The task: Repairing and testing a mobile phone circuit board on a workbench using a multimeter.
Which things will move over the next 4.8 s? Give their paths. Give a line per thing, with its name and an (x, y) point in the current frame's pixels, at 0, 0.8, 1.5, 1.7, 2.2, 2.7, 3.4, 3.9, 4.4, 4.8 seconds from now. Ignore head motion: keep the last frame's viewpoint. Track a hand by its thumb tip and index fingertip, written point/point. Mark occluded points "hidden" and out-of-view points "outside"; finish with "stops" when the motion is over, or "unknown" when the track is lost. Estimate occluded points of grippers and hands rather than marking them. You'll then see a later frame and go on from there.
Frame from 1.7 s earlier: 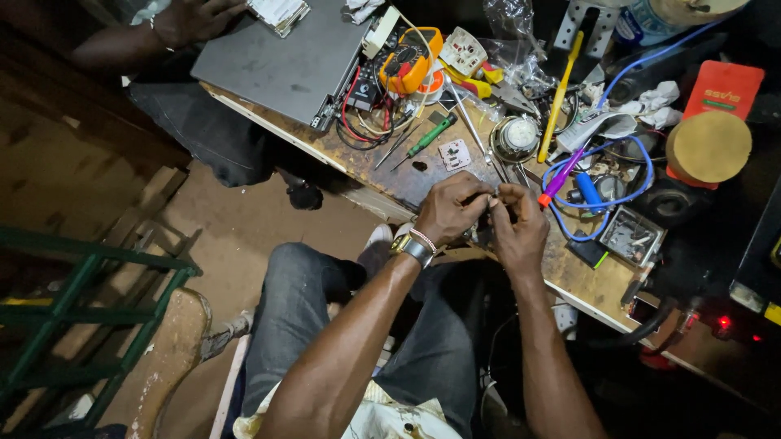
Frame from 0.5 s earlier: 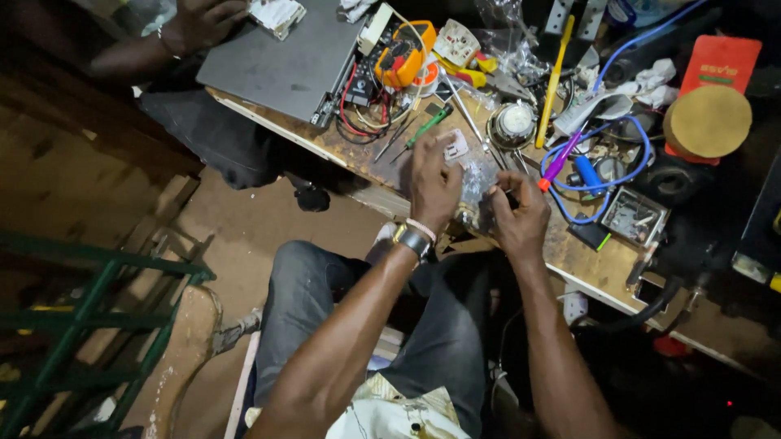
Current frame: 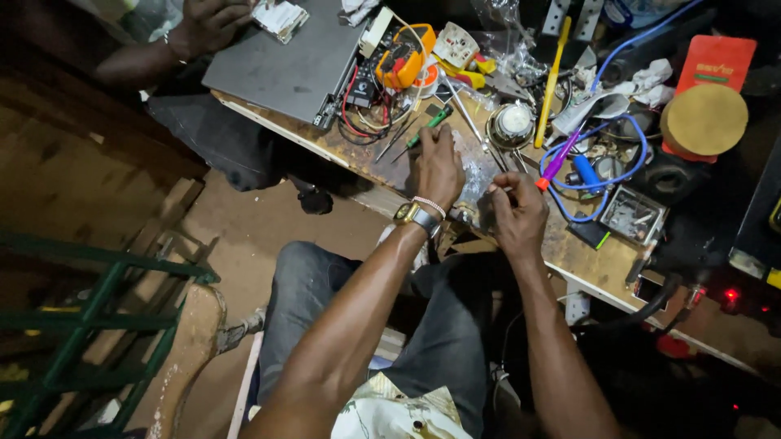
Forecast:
small green and brown circuit board: (454, 146) (468, 185) (467, 190) (468, 187) (468, 169) (467, 170) (456, 161) stops
left hand: (458, 155)/(452, 128) (470, 193)/(461, 185) (469, 194)/(463, 192) (471, 197)/(466, 191) (473, 179)/(465, 168) (462, 176)/(460, 167) (455, 165)/(450, 159) stops
right hand: (497, 185)/(497, 179) (470, 192)/(477, 189) (469, 190)/(477, 189) (471, 189)/(477, 190) (494, 195)/(501, 196) (483, 195)/(488, 191) (481, 195)/(483, 195) (479, 198)/(482, 195) (477, 193)/(479, 190) (477, 193)/(480, 189)

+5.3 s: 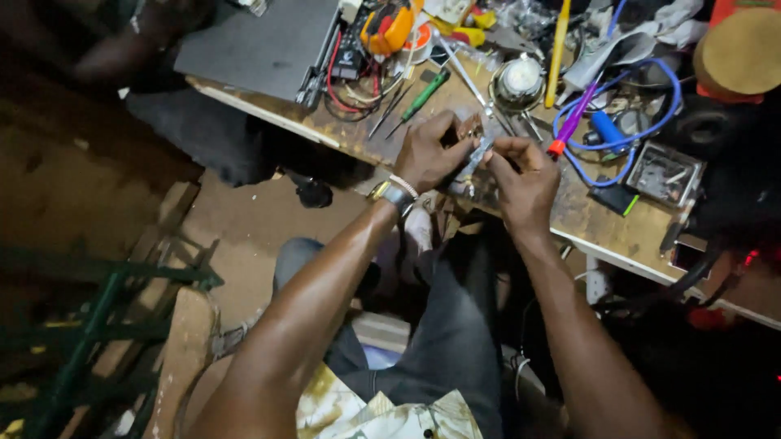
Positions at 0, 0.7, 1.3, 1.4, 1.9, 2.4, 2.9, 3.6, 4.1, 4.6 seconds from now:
small green and brown circuit board: (469, 127) (484, 142) stops
left hand: (476, 142)/(459, 136) (484, 151)/(477, 150) stops

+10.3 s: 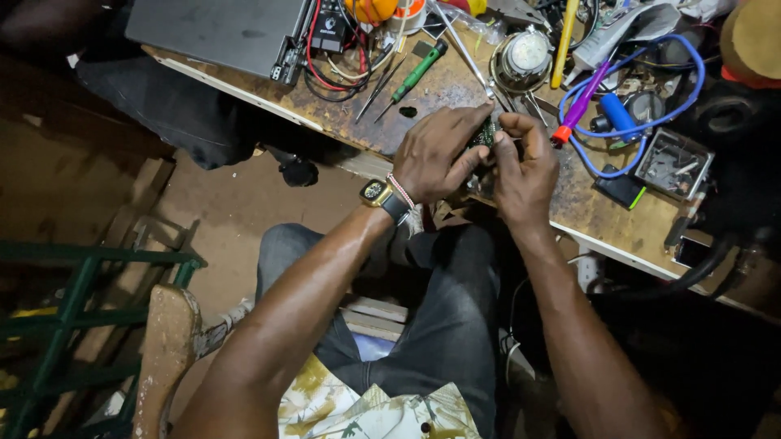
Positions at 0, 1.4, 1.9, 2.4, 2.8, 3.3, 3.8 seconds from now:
right hand: (503, 132)/(503, 117) (500, 134)/(493, 137) (494, 135)/(487, 142) (498, 134)/(486, 138) (508, 133)/(499, 130) (499, 134)/(495, 135) (488, 145)/(497, 138)

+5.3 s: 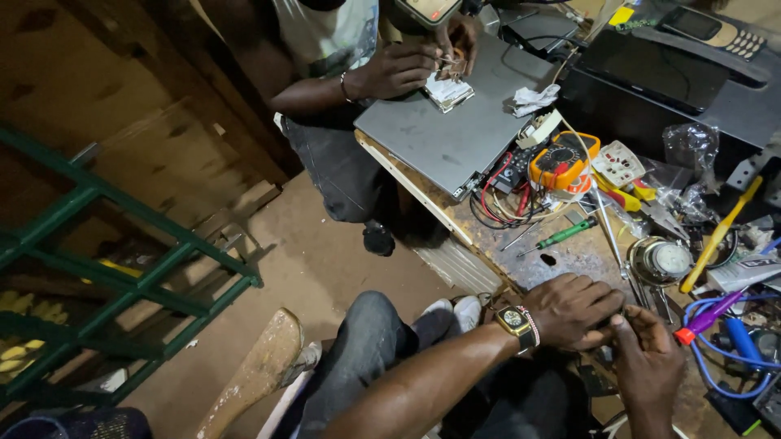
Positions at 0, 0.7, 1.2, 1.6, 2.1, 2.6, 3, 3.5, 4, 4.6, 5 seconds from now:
right hand: (617, 320)/(624, 310) (619, 321)/(626, 310) (620, 319)/(628, 310) (632, 317)/(635, 307) (626, 316)/(629, 309) (628, 317)/(627, 304) (632, 314)/(630, 308) (632, 315)/(639, 304) (624, 315)/(633, 303) (618, 317)/(626, 308) (620, 316)/(628, 307)

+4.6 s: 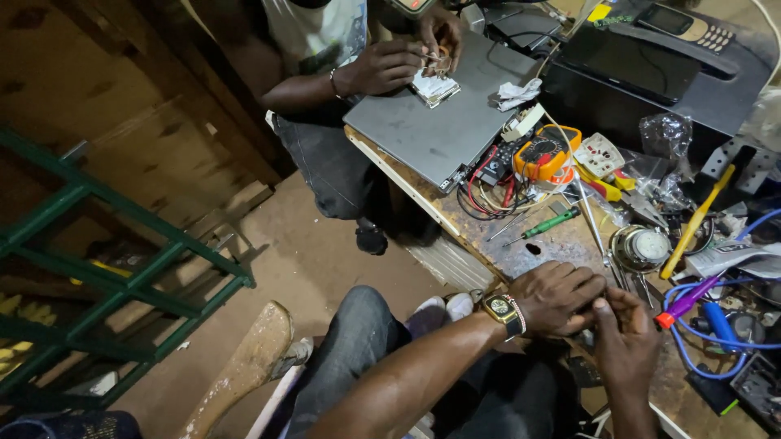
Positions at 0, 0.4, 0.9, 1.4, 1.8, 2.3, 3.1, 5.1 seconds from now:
left hand: (597, 313)/(602, 284) (595, 317)/(602, 284) (597, 318)/(607, 284) (601, 331)/(607, 280) (504, 248)/(508, 221) (360, 33)/outside (358, 49)/outside outside
right hand: (600, 302)/(608, 293) (602, 302)/(610, 293) (604, 304)/(611, 290) (612, 304)/(619, 291) (615, 304)/(620, 292) (618, 305)/(623, 295) stops

